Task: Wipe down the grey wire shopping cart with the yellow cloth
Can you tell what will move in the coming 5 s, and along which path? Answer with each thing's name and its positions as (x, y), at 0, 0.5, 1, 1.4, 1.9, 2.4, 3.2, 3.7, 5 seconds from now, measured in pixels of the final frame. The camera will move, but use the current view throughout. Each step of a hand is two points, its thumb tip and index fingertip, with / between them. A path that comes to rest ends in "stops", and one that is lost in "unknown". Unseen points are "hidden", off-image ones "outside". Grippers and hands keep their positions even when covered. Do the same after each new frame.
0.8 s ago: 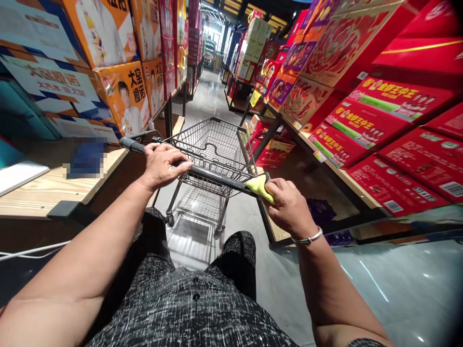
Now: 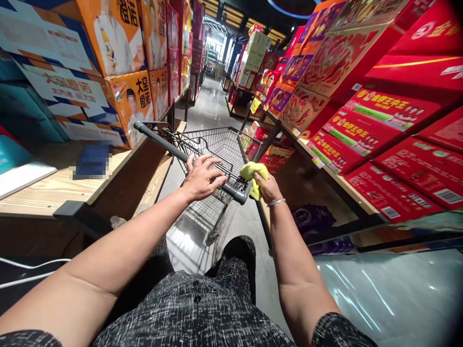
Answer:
grey wire shopping cart: (206, 164) (214, 164) (225, 165) (226, 172) (227, 177) (227, 179) (217, 178) (216, 167) (217, 169)
yellow cloth: (253, 175) (231, 172) (218, 161) (234, 172) (223, 173) (203, 169) (194, 128) (202, 179) hidden
left hand: (224, 179)/(223, 180) (192, 159)/(189, 139) (212, 167)/(203, 154) (197, 156)/(188, 157) (188, 151)/(181, 147) (174, 139)/(177, 135) (177, 144)/(175, 124) (172, 144)/(172, 126) (173, 144)/(171, 131)
right hand: (253, 174)/(252, 172) (228, 171)/(229, 165) (218, 164)/(216, 161) (233, 174)/(233, 169) (221, 180)/(222, 174) (202, 175)/(202, 167) (197, 135)/(194, 127) (206, 181)/(201, 183) unknown

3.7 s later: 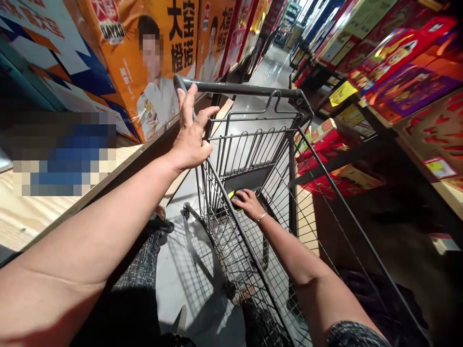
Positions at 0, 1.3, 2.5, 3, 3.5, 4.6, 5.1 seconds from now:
grey wire shopping cart: (268, 212) (268, 213) (271, 198) (275, 206) (278, 199) (272, 198) (270, 207)
yellow cloth: (234, 198) hidden (248, 204) (216, 212) (247, 214) hidden (235, 196)
left hand: (204, 145)/(212, 113) (205, 145)/(208, 121) (243, 180)/(247, 175) (230, 164)/(245, 155) (244, 194)/(256, 190) (244, 187)/(252, 182) (241, 180)/(255, 166)

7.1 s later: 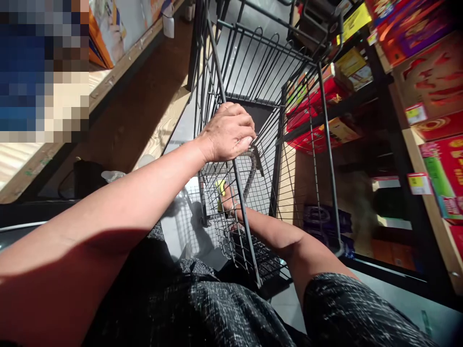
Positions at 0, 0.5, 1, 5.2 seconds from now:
grey wire shopping cart: (264, 140) (263, 138) (262, 142) (259, 159)
yellow cloth: hidden (242, 153) (229, 193) (228, 227)
left hand: (251, 140)/(255, 140) (253, 129)/(268, 109) (262, 181)/(256, 164) (252, 158)/(259, 144)

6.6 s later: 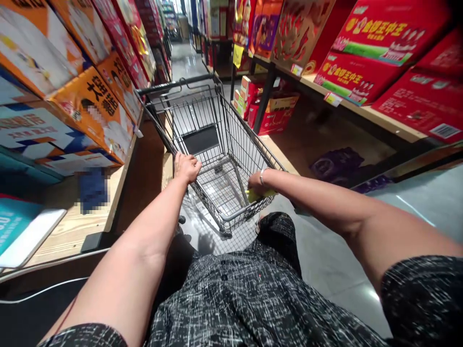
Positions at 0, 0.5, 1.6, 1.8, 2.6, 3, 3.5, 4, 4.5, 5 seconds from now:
grey wire shopping cart: (213, 154) (224, 166) (248, 167) (252, 167) (245, 174) (248, 164) (246, 167) (244, 163) (237, 160) (236, 158)
yellow cloth: (257, 194) (230, 200) hidden hidden (174, 191) (226, 188) (190, 183) (226, 177) (210, 168) (214, 166)
left hand: (201, 161)/(201, 168) (216, 164)/(213, 171) (241, 174)/(239, 154) (200, 169)/(197, 151) (114, 177)/(175, 160) (182, 175)/(183, 167) (152, 172)/(177, 172) (163, 164)/(169, 160) (181, 169)/(180, 162) (180, 170)/(183, 160)
right hand: (259, 195)/(255, 193) (239, 210)/(233, 198) unknown

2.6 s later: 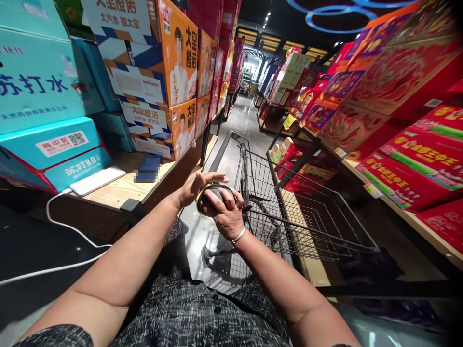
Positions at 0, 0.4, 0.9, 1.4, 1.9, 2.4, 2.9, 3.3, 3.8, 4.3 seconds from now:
grey wire shopping cart: (282, 212) (281, 206) (280, 208) (275, 205) (269, 199) (269, 197) (266, 195) (262, 192) stops
yellow cloth: (210, 198) (247, 218) (223, 198) (251, 208) (240, 195) (244, 194) (234, 214) (230, 209) (240, 208) (232, 189)
left hand: (197, 169)/(227, 176) (225, 189)/(227, 183) (213, 177)/(219, 185) (212, 174)/(216, 174) (222, 184)/(222, 179) (221, 184)/(226, 178) (224, 180)/(220, 179) (220, 171)/(216, 174) (223, 184)/(218, 185) (223, 186)/(219, 185)
right hand: (209, 209)/(197, 204) (248, 226)/(239, 224) (227, 205)/(218, 203) (255, 213)/(248, 208) (251, 206)/(240, 194) (252, 208)/(245, 195) (234, 224)/(226, 220) (234, 214)/(225, 212) (239, 217)/(230, 215) (238, 198)/(229, 195)

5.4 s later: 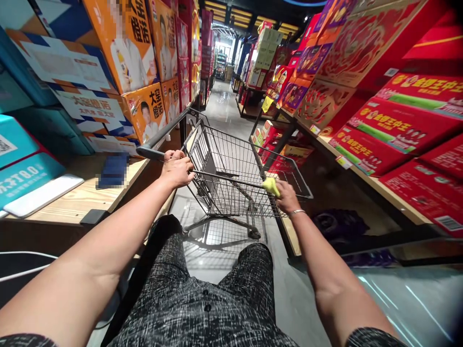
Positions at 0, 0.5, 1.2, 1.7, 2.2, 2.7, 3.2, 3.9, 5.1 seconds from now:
grey wire shopping cart: (231, 178) (233, 173) (235, 169) (245, 170) (250, 166) (250, 168) (248, 167) stops
yellow cloth: (271, 186) (242, 179) (246, 202) (262, 208) (288, 194) (297, 189) (247, 165) (294, 191) (283, 199)
left hand: (194, 171)/(192, 173) (221, 184)/(220, 175) (227, 174)/(223, 175) (232, 165)/(228, 168) (233, 160)/(229, 163) (234, 159)/(232, 162) (234, 172)/(239, 161) (237, 167)/(237, 156) (250, 178)/(256, 175)
right hand: (277, 197)/(270, 186) (244, 194)/(240, 184) (250, 209)/(244, 206) (262, 216)/(256, 212) (290, 205)/(283, 199) (294, 201)/(292, 192) (252, 177)/(246, 167) (299, 201)/(295, 191) (286, 208)/(283, 202)

